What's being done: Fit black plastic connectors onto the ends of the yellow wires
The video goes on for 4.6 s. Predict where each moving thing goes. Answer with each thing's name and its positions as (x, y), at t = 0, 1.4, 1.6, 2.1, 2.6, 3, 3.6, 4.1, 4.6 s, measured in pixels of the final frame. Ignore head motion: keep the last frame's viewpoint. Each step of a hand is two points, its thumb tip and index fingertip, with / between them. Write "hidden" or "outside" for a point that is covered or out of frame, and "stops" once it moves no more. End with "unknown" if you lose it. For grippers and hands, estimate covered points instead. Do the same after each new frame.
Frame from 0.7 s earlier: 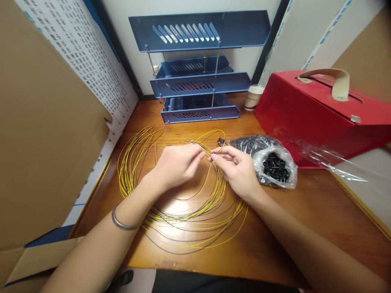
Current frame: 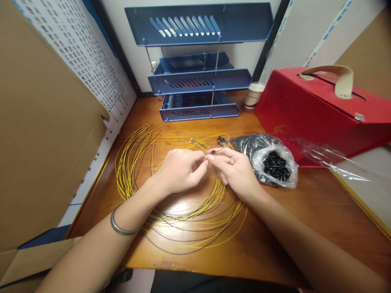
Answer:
black plastic connector: (213, 152) (219, 147) (225, 143) (217, 150) (224, 144) (222, 146) (218, 148) (231, 139) (220, 147)
yellow and black wire: (160, 191) (146, 179) (147, 178) (149, 193) (166, 210) (169, 212) (173, 221) (171, 229) (174, 242)
left hand: (206, 164)/(201, 170) (209, 168)/(201, 176) (210, 171)/(199, 180) (210, 166)/(205, 172) (213, 171)/(199, 178) (210, 167)/(201, 173) (211, 164)/(203, 170) (207, 165)/(199, 172) (210, 161)/(206, 163)
right hand: (204, 158)/(208, 154) (213, 149)/(218, 151) (220, 144)/(225, 146) (210, 152)/(216, 152) (218, 146)/(224, 147) (215, 148)/(221, 149) (211, 151)/(217, 151) (225, 141)/(229, 141) (212, 149)/(214, 149)

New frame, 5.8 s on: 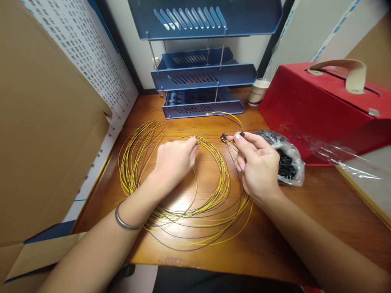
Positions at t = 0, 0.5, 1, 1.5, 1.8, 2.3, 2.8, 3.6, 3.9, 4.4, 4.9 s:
black plastic connector: (242, 134) (230, 140) (226, 142) (224, 144) (222, 146) (227, 141) (227, 142) (227, 141) (230, 140) (226, 144) (228, 145)
yellow and black wire: (171, 221) (169, 247) (171, 255) (174, 261) (179, 274) (179, 274) (183, 275) (203, 286) (204, 285) (208, 284) (208, 282)
left hand: (197, 147)/(192, 147) (216, 155)/(214, 151) (213, 156)/(215, 153) (212, 157)/(214, 157) (209, 159)/(212, 156) (212, 160)/(209, 161) (213, 160)/(208, 166) (214, 158)/(209, 164) (213, 158)/(210, 162) (215, 156)/(210, 163) (215, 156)/(206, 164)
right hand: (234, 136)/(238, 136) (224, 142)/(229, 144) (219, 144)/(226, 147) (216, 147)/(224, 149) (215, 148)/(222, 150) (221, 142)/(228, 145) (221, 143)/(227, 146) (221, 143)/(225, 145) (224, 141)/(230, 143) (217, 148)/(223, 144) (219, 148)/(225, 143)

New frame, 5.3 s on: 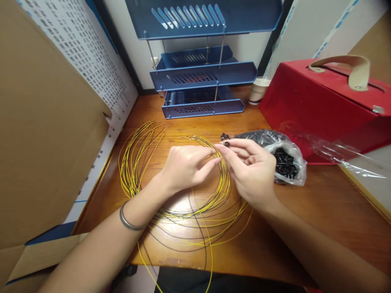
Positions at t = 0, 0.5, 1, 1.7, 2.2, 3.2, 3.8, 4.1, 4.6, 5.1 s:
black plastic connector: (227, 144) (222, 145) (224, 141) (217, 146) (216, 147) (217, 146) (215, 147) (216, 147) (217, 145) (215, 144)
yellow and black wire: (209, 285) (211, 283) (212, 284) (214, 284) (216, 285) (217, 285) (224, 285) stops
left hand: (218, 160)/(212, 159) (215, 158)/(210, 166) (219, 157)/(214, 150) (210, 150)/(214, 147) (207, 151)/(212, 151) (210, 150)/(213, 149) (207, 151)/(212, 152) (208, 150)/(210, 151) (208, 150)/(206, 150) (209, 156)/(215, 153)
right hand: (216, 149)/(223, 145) (213, 150)/(220, 148) (217, 146)/(222, 143) (214, 150)/(212, 148) (216, 148)/(211, 152) (217, 148)/(215, 145) (217, 149)/(214, 146) (217, 150)/(214, 146) (218, 147)/(220, 140) (214, 150)/(217, 142)

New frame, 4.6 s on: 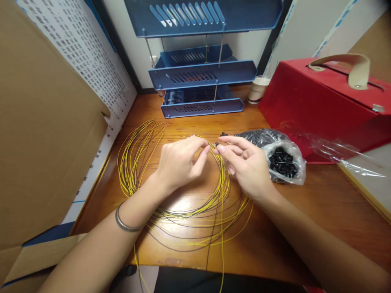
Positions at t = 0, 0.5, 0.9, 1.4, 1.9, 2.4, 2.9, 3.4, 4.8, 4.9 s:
black plastic connector: (217, 144) (214, 143) (213, 142) (229, 128) (230, 104) (226, 132) stops
yellow and black wire: (222, 285) (224, 285) (218, 286) (217, 282) (199, 281) (234, 272) stops
left hand: (208, 149)/(206, 150) (209, 155)/(215, 152) (206, 148)/(203, 141) (235, 174)/(230, 189) (232, 176)/(218, 194) (214, 163)/(206, 169) (196, 150)/(194, 137) (192, 146)/(192, 145) (182, 143)/(180, 143) (187, 140)/(187, 140)
right hand: (218, 146)/(220, 139) (214, 150)/(216, 142) (213, 151)/(216, 152) (221, 137)/(227, 142) (233, 131)/(233, 130) (244, 141)/(240, 142) (239, 147)/(239, 140) (232, 148)/(232, 149) (220, 160)/(218, 155) (221, 153)/(220, 144)

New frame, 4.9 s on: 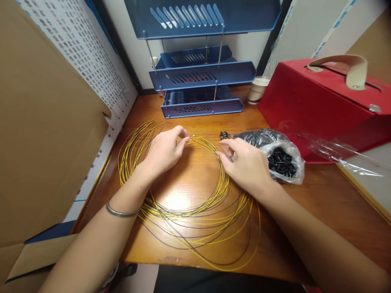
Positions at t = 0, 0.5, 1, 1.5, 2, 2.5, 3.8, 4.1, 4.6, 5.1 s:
yellow and black wire: (177, 212) (177, 213) (177, 213) (177, 212) (177, 211) (175, 208) (175, 191) (174, 186) (166, 191) (160, 175)
left hand: (187, 140)/(187, 140) (210, 152)/(210, 143) (206, 148)/(206, 151) (210, 141)/(212, 148) (185, 121)/(188, 141) (205, 140)/(200, 158) (208, 145)/(204, 159) (215, 151)/(210, 167) (213, 164)/(204, 174) (213, 160)/(202, 172)
right hand: (221, 153)/(219, 144) (220, 151)/(213, 150) (220, 151)/(213, 151) (217, 153)/(212, 154) (210, 160)/(208, 161) (210, 160)/(209, 165) (209, 167)/(214, 176) (216, 160)/(219, 169) (214, 153)/(220, 149) (219, 146)/(218, 144)

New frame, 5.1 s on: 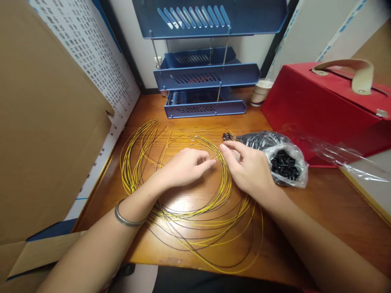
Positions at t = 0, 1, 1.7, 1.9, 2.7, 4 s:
yellow and black wire: (162, 175) (161, 149) (167, 160) (166, 160) (167, 154) (170, 156)
left hand: (217, 161)/(205, 173) (165, 145)/(154, 149) (209, 172)/(208, 166) (206, 161)/(200, 166) (207, 157)/(199, 162) (209, 157)/(205, 157)
right hand: (222, 147)/(221, 145) (222, 146)/(223, 158) (222, 150)/(224, 141) (220, 151)/(221, 142) (218, 154)/(215, 152) (223, 150)/(221, 153)

